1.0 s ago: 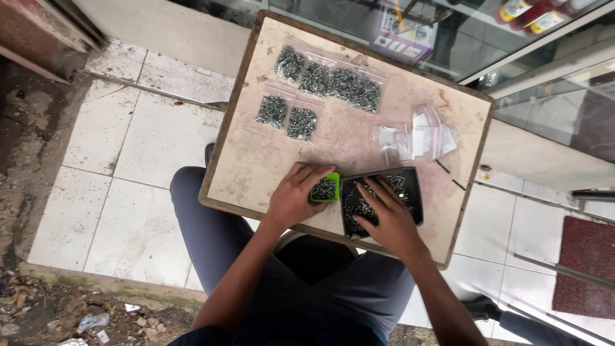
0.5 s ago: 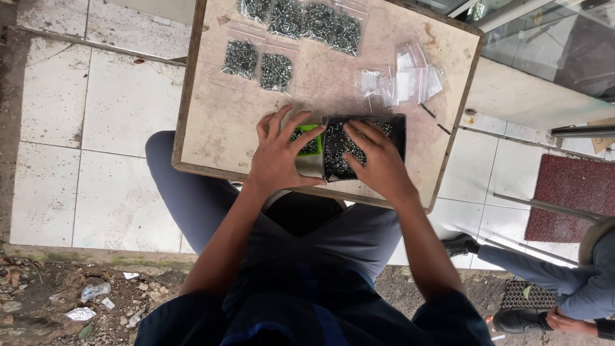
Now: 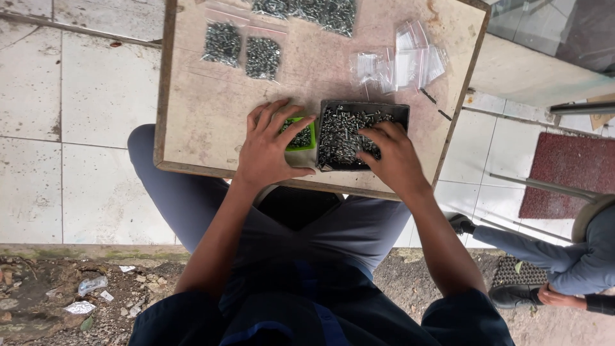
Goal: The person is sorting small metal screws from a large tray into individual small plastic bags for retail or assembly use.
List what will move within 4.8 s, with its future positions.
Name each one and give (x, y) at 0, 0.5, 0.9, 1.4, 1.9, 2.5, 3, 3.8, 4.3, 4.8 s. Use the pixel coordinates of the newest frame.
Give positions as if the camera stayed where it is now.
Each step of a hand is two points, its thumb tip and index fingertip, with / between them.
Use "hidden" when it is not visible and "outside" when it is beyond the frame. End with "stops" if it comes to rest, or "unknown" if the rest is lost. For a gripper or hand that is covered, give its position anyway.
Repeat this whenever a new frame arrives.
small green plastic cup: (298, 134) (298, 131) (298, 130) (297, 135) (295, 136) (294, 140) (292, 143) stops
handful of small metal screws: hidden hidden hidden (331, 138) (348, 132) (351, 136) (306, 134) hidden hidden hidden
left hand: (314, 170)/(316, 118) (308, 142)/(305, 112) (307, 140)/(305, 111) (308, 145)/(302, 110) (306, 145)/(302, 112) (304, 147)/(306, 119) (302, 149)/(299, 112) (301, 150)/(299, 106) (302, 150)/(297, 107) (303, 147)/(302, 110)
right hand: (359, 153)/(359, 131) (337, 136)/(338, 127) (340, 130)/(334, 115) (334, 147)/(328, 137) (349, 138)/(349, 127) (349, 123)/(343, 135) (311, 130)/(300, 133) (307, 130)/(301, 115) (297, 134)/(289, 115) (299, 138)/(289, 120)

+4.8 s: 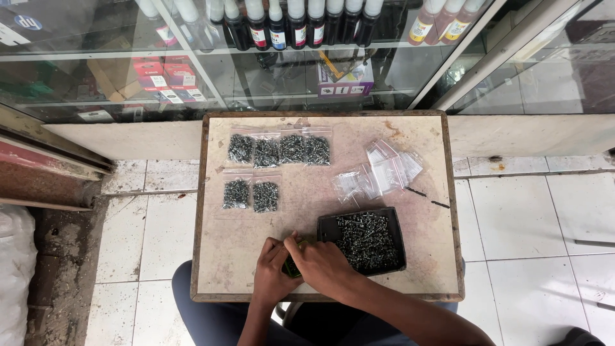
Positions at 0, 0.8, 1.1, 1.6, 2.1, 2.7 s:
left hand: (309, 264)/(298, 234) (297, 261)/(297, 234) (299, 260)/(297, 233) (312, 266)/(305, 237) (303, 260)/(299, 249) (301, 250)/(303, 248)
right hand: (304, 256)/(292, 243) (306, 258)/(287, 247) (301, 258)/(286, 251) (329, 241)/(323, 237) (364, 255)/(354, 250) (364, 251)/(354, 250)

